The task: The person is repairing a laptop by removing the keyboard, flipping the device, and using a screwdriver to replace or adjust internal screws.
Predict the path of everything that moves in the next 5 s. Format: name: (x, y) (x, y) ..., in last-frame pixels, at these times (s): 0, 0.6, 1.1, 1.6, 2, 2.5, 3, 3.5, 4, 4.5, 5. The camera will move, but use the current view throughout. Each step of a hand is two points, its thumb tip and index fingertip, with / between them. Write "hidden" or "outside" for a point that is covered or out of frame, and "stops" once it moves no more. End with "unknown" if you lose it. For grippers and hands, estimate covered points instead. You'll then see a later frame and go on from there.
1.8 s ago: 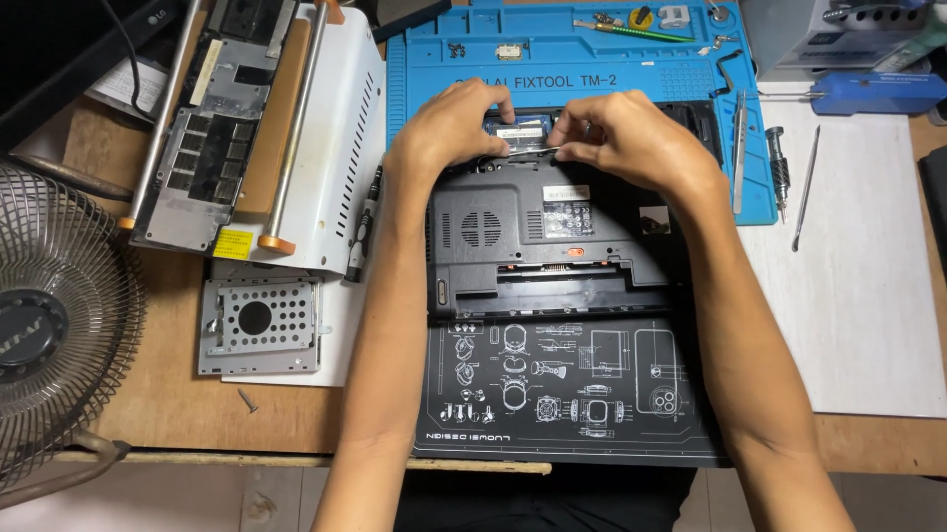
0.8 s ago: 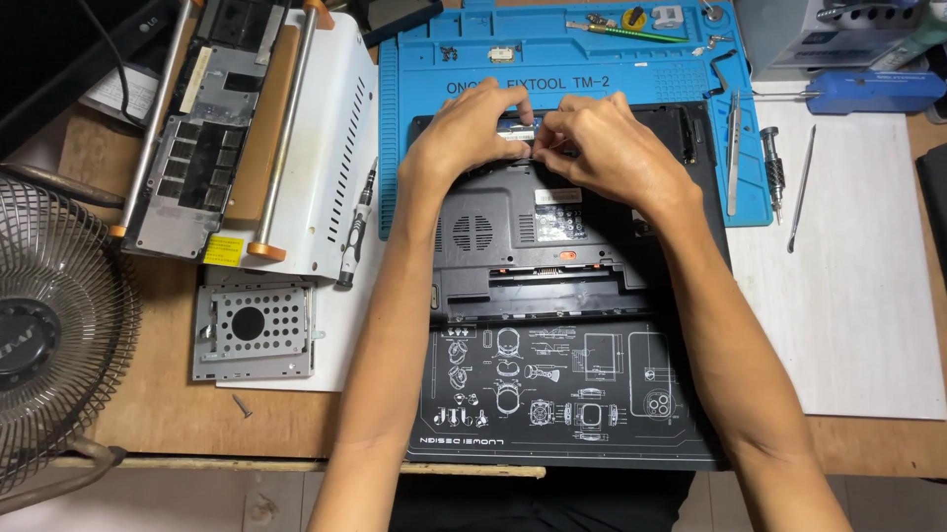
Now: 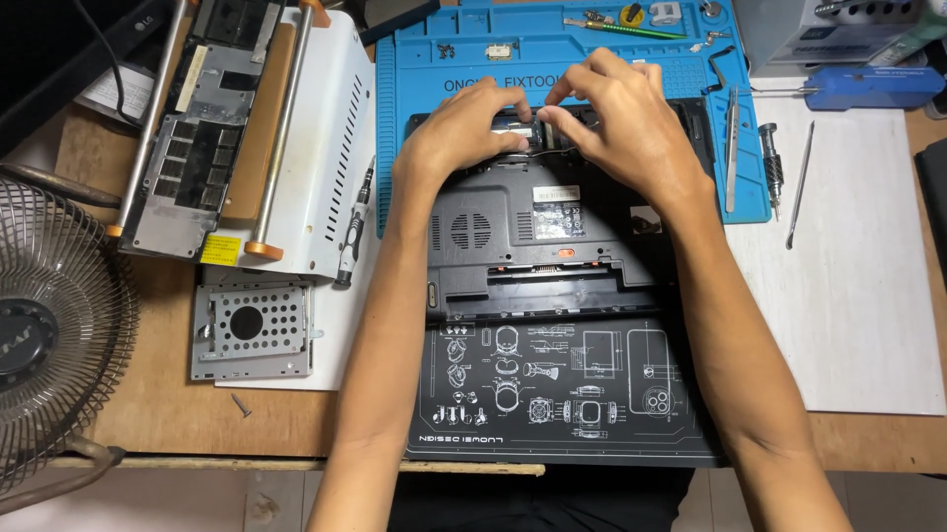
thin white antenna wire: (553, 151) (570, 148) (579, 143) (583, 140) stops
left hand: (528, 148)/(524, 126) (509, 134)/(513, 117) (488, 120)/(508, 113) (493, 124)/(507, 114) (496, 128)/(508, 115) (498, 133)/(507, 114) (501, 133)/(508, 115) (502, 135)/(508, 113) (500, 132)/(507, 113) (499, 127)/(509, 112) (499, 124)/(510, 111)
right hand: (544, 114)/(557, 104) (585, 96)/(594, 102) (643, 90)/(628, 93) (638, 102)/(621, 101) (635, 108)/(613, 107) (614, 123)/(596, 112) (613, 124)/(593, 114) (612, 129)/(594, 111) (613, 135)/(593, 110) (610, 136)/(593, 109) (603, 109)/(586, 105)

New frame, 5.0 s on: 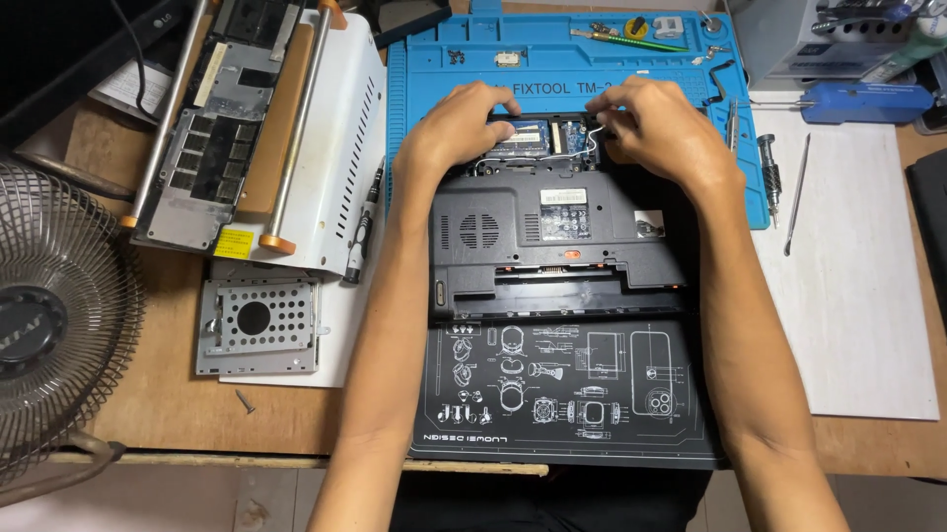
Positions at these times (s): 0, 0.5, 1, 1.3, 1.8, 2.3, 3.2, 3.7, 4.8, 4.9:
small wireless card with white label: (507, 59) (507, 59) hidden hidden hidden (532, 87) (583, 106) (582, 135) stops
left hand: (508, 128)/(518, 117) (486, 97)/(486, 86) (483, 84)/(481, 79) (483, 87)/(480, 78) (486, 90)/(482, 80) (492, 94)/(488, 85) (556, 155)/(564, 132) (555, 159)/(554, 141) stops
right hand: (609, 116)/(593, 112) (537, 58)/(533, 62) (514, 52)/(523, 54) (499, 52)/(515, 44) (515, 59)/(521, 47) (534, 85)/(542, 84) (586, 105)/(587, 102) (584, 130)/(589, 127) stops

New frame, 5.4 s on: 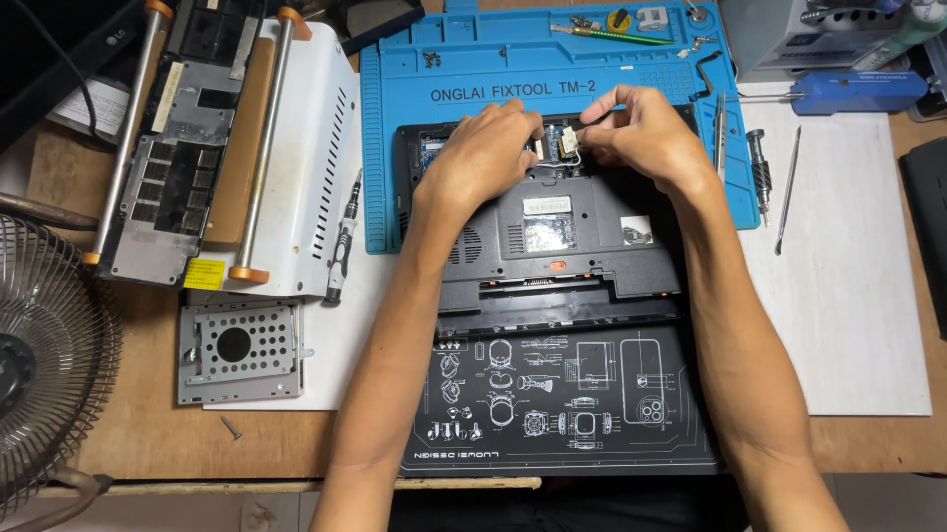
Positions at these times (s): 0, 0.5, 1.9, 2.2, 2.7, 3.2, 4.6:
left hand: (531, 160)/(534, 139) (531, 158)/(535, 140) (527, 157)/(537, 143) (528, 158)/(548, 143) (523, 158)/(555, 131) (523, 165)/(546, 143) (504, 149)/(553, 141)
right hand: (578, 133)/(586, 123) (572, 133)/(582, 119) (568, 132)/(584, 120) (567, 132)/(573, 137) (570, 133)/(571, 138) (572, 139)/(571, 132) (790, 93)/(779, 99)

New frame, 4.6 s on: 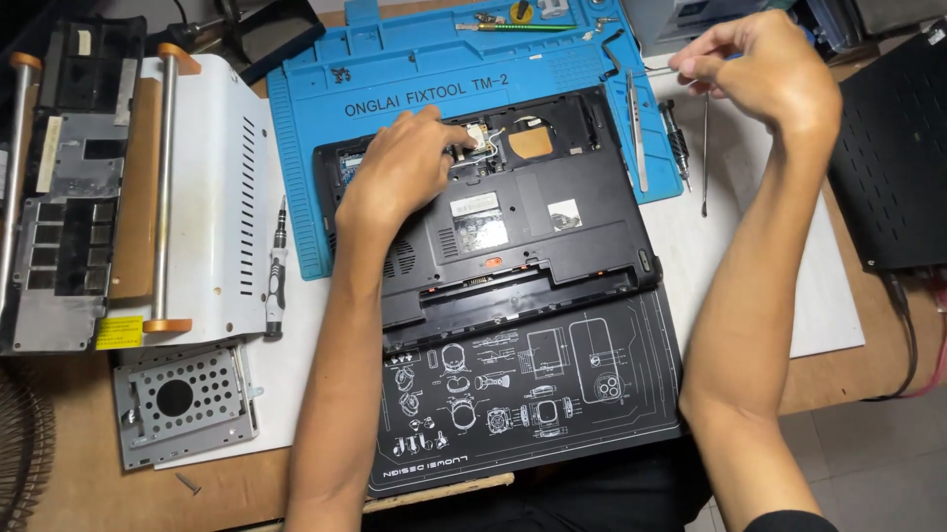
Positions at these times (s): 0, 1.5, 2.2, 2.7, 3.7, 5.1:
black precision screwdriver with silver cap: (676, 140) (622, 60) (561, 67) stops
left hand: (423, 157)/(472, 142) (414, 140)/(417, 115) (410, 126)/(416, 107) (399, 87)/(404, 84) (377, 68)/(397, 77) (391, 38)/(388, 40)
right hand: (685, 62)/(677, 70) (624, 60)/(640, 58) (560, 70)/(577, 65) stops

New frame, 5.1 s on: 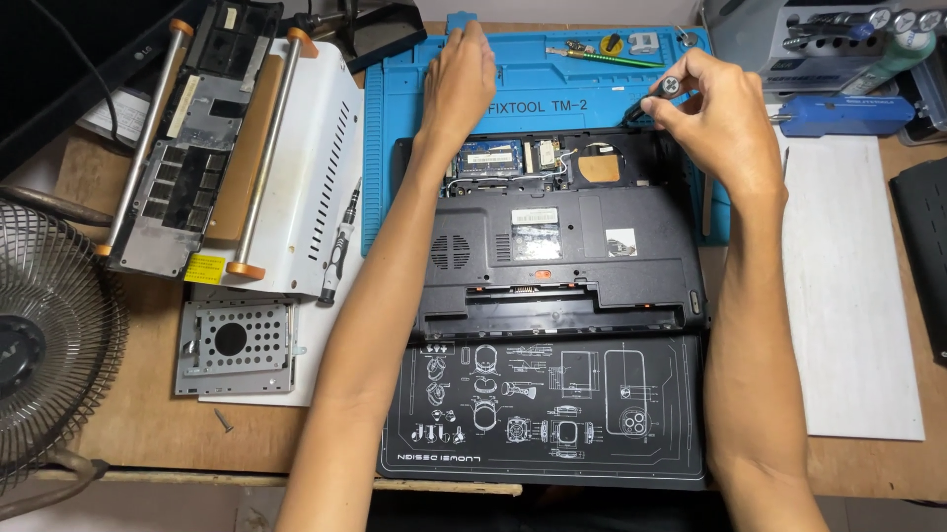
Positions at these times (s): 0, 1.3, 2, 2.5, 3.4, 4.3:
black precision screwdriver with silver cap: (653, 102) (570, 65) (560, 76) (565, 77) (556, 78) (564, 72)
tiny screw: hidden (508, 80) (506, 94) (510, 101) stops
left hand: (485, 52)/(483, 53) (504, 93)/(512, 94) (504, 98)/(506, 102) (510, 100)/(511, 107) (514, 102)/(518, 107) (518, 105)/(522, 111)
right hand: (648, 103)/(666, 104) (581, 63)/(596, 52) (565, 75)/(578, 68) (570, 69)/(588, 71) (560, 77)/(569, 71) (560, 69)/(593, 70)

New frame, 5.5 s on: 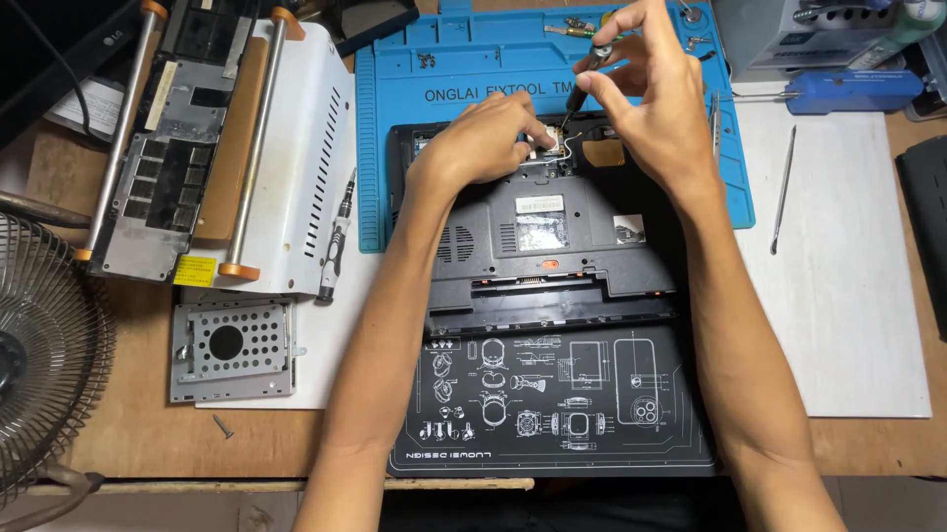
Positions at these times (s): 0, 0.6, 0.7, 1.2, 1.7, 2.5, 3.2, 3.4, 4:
right hand: (580, 75)/(609, 46) (576, 75)/(602, 50) (574, 69)/(606, 49) (565, 62)/(604, 59) (585, 65)/(598, 56) (576, 61)/(605, 59) (594, 62)/(613, 51) (582, 57)/(616, 51) (582, 66)/(608, 61)

